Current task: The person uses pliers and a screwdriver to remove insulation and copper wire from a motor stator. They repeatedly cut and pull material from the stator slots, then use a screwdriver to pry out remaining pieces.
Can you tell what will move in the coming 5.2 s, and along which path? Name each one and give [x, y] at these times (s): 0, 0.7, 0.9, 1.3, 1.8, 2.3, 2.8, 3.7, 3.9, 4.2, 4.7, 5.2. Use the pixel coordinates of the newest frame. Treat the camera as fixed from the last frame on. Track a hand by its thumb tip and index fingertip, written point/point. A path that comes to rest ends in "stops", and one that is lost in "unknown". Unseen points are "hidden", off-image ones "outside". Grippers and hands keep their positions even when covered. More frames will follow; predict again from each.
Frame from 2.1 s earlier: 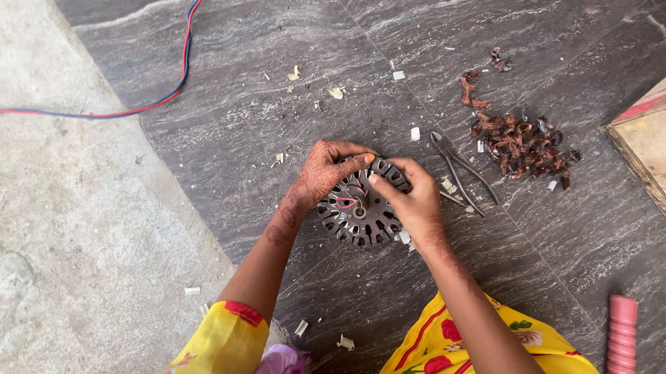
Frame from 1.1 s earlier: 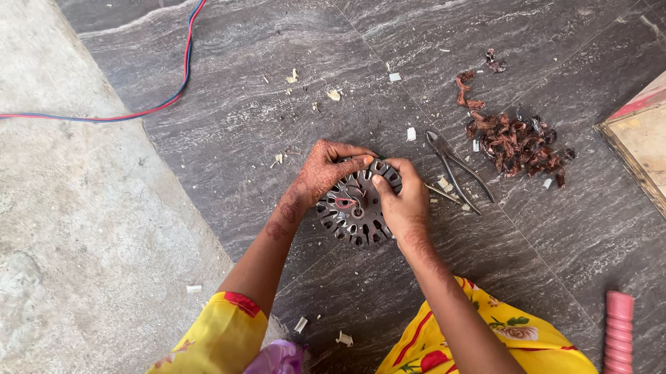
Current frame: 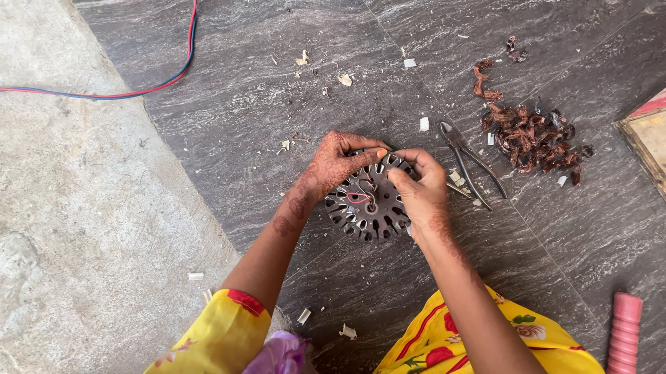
round slotted metal motor stator with shaft: [369, 197] [370, 202] [367, 206] [367, 203] [362, 211] [366, 200] [367, 200] [365, 201] [364, 201] [367, 203] [363, 206] [359, 206]
left hand: [384, 156]/[388, 149] [375, 154]/[380, 149] [377, 158]/[382, 152] [375, 158]/[380, 152] [375, 166]/[381, 159] [378, 163]/[385, 151] [377, 175]/[388, 154] [368, 181]/[389, 159] [375, 183]/[390, 159] [381, 182]/[389, 163] [369, 185]/[384, 166] [365, 176]/[379, 161]
right hand: [391, 172]/[392, 158] [400, 181]/[387, 162] [393, 177]/[389, 165] [394, 177]/[398, 163] [411, 161]/[423, 149] [387, 175]/[392, 155] [381, 176]/[394, 155] [375, 180]/[391, 159] [375, 180]/[390, 159] [393, 185]/[395, 161] [403, 174]/[393, 165] [414, 174]/[380, 154]

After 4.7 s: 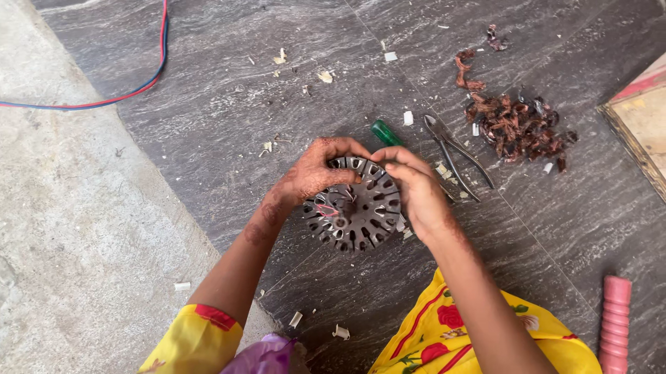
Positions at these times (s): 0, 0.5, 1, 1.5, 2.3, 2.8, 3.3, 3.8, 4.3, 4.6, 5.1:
round slotted metal motor stator with shaft: [353, 204] [348, 204] [345, 207] [362, 167] [364, 171] [362, 172] [363, 172] [357, 182] [352, 192] [345, 203] [343, 207]
left hand: [357, 182]/[372, 162] [353, 173]/[366, 157] [350, 157]/[359, 153] [349, 129]/[348, 118] [350, 133]/[351, 123] [349, 132]/[351, 124] [352, 133]/[353, 124] [343, 139]/[348, 135] [341, 143]/[346, 142] [339, 151]/[346, 151] [336, 153]/[341, 154]
right hand: [391, 169]/[381, 161] [401, 169]/[367, 150] [372, 167]/[374, 144] [400, 171]/[405, 145] [387, 161]/[397, 138] [391, 169]/[390, 145] [390, 163]/[392, 148] [407, 163]/[391, 158] [391, 192]/[379, 180] [382, 208]/[370, 191] [386, 209]/[358, 188]

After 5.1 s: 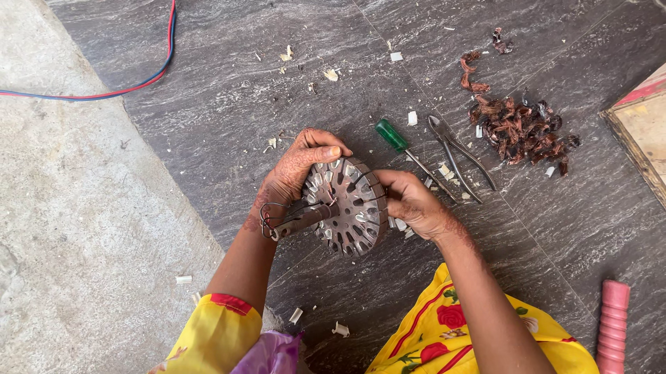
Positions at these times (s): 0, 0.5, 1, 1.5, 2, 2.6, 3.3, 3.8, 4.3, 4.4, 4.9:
round slotted metal motor stator with shaft: [344, 206] [353, 182] [356, 180] [352, 186] [348, 188] [341, 197] [332, 212] [329, 215] [331, 200] [335, 195] [354, 158]
left hand: [339, 152]/[344, 153] [337, 138]/[342, 136] [342, 135]/[346, 134] [344, 141]/[349, 139] [340, 144]/[344, 142] [332, 151]/[335, 149] [330, 162]/[333, 162] [331, 165]/[334, 165] [326, 152]/[328, 149] [325, 147]/[327, 143] [336, 114]/[342, 110]
right hand: [388, 208]/[360, 187] [395, 182]/[387, 165] [373, 185]/[391, 159] [373, 185]/[373, 176] [378, 191]/[375, 184] [380, 197]/[366, 185] [376, 216]/[356, 209] [373, 215]/[357, 212] [370, 189]/[361, 183] [380, 182]/[367, 171] [396, 131]/[385, 132]

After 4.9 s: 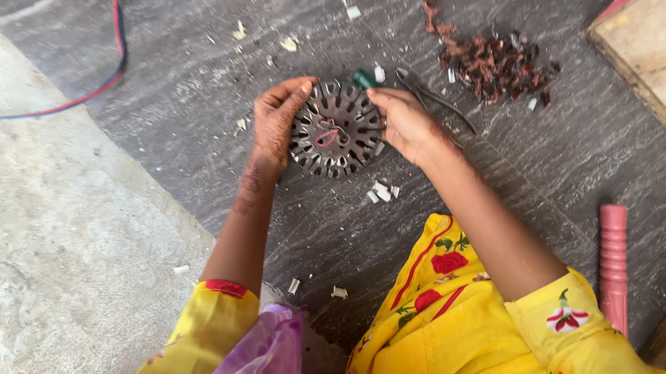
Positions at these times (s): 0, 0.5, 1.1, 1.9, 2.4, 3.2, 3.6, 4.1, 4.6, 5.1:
round slotted metal motor stator with shaft: [335, 129] [333, 126] [332, 124] [322, 134] [310, 136] [318, 122] [321, 121] [316, 142] stops
small white insulation piece: hidden hidden hidden hidden hidden hidden hidden [395, 70] [330, 75] [330, 75]
left hand: [307, 86]/[313, 81] [312, 89]/[318, 77] [307, 87]/[314, 76] [306, 92]/[306, 92] [284, 78]/[285, 103] [308, 89]/[324, 103] [300, 114]/[320, 116] [277, 94]/[280, 122] [279, 105]/[288, 117] [281, 105]/[281, 115]
right hand: [373, 94]/[362, 97] [370, 89]/[365, 100] [369, 84]/[359, 98] [372, 103]/[355, 106] [357, 135]/[344, 116] [347, 93]/[344, 91] [356, 89]/[352, 89] [408, 75]/[404, 76] [415, 109]/[408, 115] [339, 145]/[347, 130]

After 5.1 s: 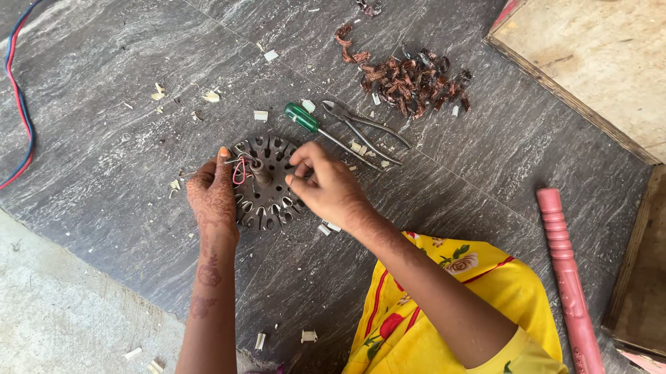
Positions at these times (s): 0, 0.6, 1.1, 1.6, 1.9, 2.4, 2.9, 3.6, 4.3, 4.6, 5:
round slotted metal motor stator with shaft: [266, 182] [273, 166] [273, 166] [272, 167] [271, 166] [270, 167] [270, 169] [270, 166] [274, 161] [271, 163] [275, 156]
left hand: [224, 150]/[228, 159] [222, 154]/[229, 153] [230, 152]/[231, 157] [228, 151]/[229, 157] [226, 149]/[226, 157] [227, 150]/[225, 155] [227, 148]/[224, 154] [244, 149]/[222, 144] [290, 189]/[223, 130] [291, 191]/[225, 127] [293, 178]/[232, 121]
right hand: [288, 179]/[294, 163] [307, 161]/[308, 142] [298, 182]/[301, 160] [301, 180]/[302, 175] [301, 182]/[303, 179] [312, 193]/[297, 184] [305, 207]/[299, 194] [301, 176]/[308, 135] [295, 182]/[307, 143] [291, 185]/[307, 139] [300, 173]/[314, 135]

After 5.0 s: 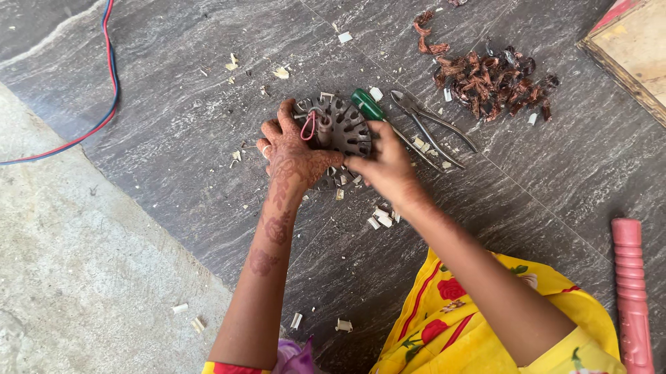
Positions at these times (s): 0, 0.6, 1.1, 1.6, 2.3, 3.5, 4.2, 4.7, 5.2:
round slotted metal motor stator with shaft: [327, 141] [328, 143] [330, 137] [330, 129] [337, 127] [329, 118] [344, 130] stops
left hand: [341, 166]/[290, 100] [350, 124]/[299, 96] [330, 116]/[327, 99] [319, 97]/[300, 91] [327, 89]/[320, 103] [316, 97]/[312, 102] [325, 97]/[318, 111] [325, 96]/[315, 111] [339, 98]/[330, 100]
right hand: [349, 161]/[368, 125] [362, 143]/[359, 143] [372, 148]/[358, 150] [343, 158]/[340, 150] [353, 149]/[354, 157] [352, 145]/[354, 152] [359, 141]/[358, 147] [366, 146]/[370, 161] [370, 148]/[364, 145]

